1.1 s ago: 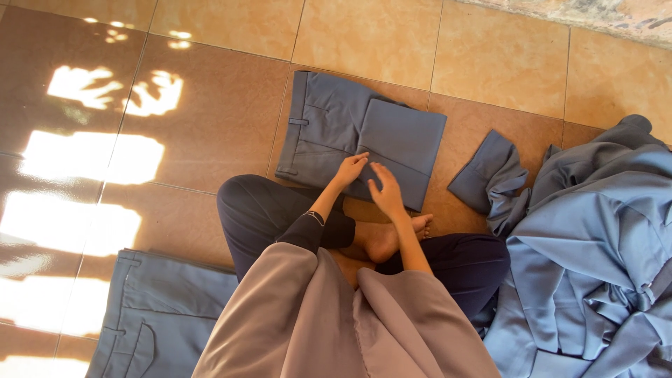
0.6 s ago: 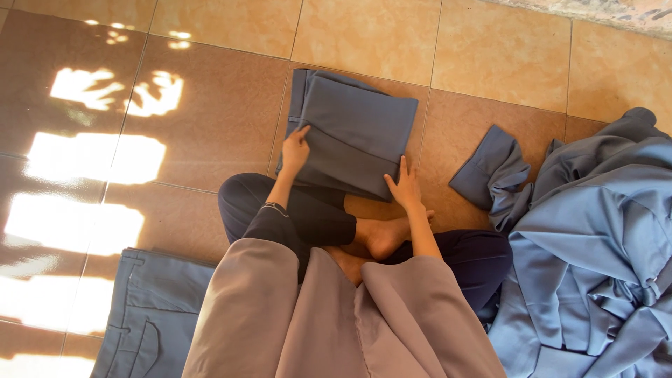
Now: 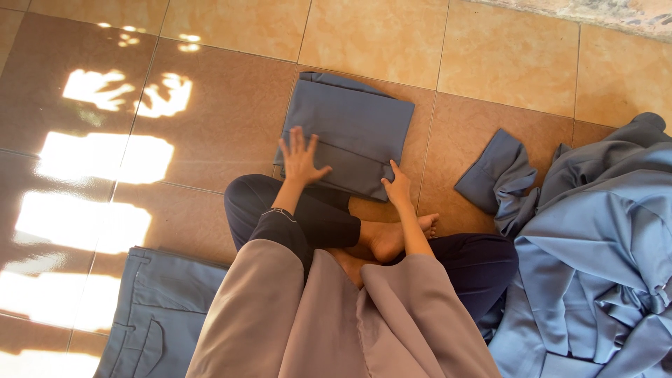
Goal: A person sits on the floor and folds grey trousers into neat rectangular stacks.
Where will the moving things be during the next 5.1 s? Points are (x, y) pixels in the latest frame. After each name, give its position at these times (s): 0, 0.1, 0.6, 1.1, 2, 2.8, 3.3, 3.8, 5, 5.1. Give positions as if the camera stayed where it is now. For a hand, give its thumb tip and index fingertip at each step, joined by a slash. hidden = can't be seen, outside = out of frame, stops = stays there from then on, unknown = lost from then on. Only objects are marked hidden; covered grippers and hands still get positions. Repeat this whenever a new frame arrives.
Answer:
folded grey trousers: (345, 134) (344, 134) (357, 124) (358, 122) (380, 129) (380, 129) (379, 132) (375, 140) (382, 142) (397, 141)
left hand: (331, 168)/(315, 135) (344, 194)/(342, 152) (316, 141)/(318, 117) (351, 187)/(349, 156) (336, 168)/(321, 153) (337, 166)/(326, 152) (335, 157)/(329, 160) (333, 172)/(319, 171) (368, 209)/(371, 167) (375, 203)/(385, 166)
right hand: (382, 178)/(392, 158) (382, 180)/(392, 161) (356, 185)/(358, 187) (402, 175)/(397, 165) (403, 179)/(422, 172) (397, 178)/(405, 173) (398, 180)/(406, 177) (392, 183)/(402, 182) (408, 169)/(423, 156) (415, 162)/(431, 148)

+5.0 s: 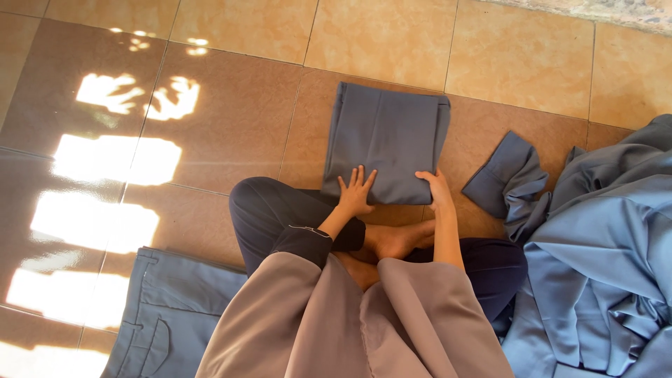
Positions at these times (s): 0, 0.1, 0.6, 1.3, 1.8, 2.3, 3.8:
folded grey trousers: (386, 144) (401, 143) (407, 132) (407, 128) (392, 137) (391, 139) (388, 143)
left hand: (372, 211)/(376, 169) (379, 205)/(389, 168) (406, 184)/(403, 174) (351, 167)/(340, 158) (333, 175)/(328, 166) (350, 154)/(338, 153) (344, 180)/(332, 169)
right hand: (412, 172)/(427, 158) (419, 164)/(436, 151) (343, 168)/(346, 155) (427, 178)/(449, 171) (412, 186)/(441, 175) (423, 164)/(432, 162) (416, 196)/(423, 196)

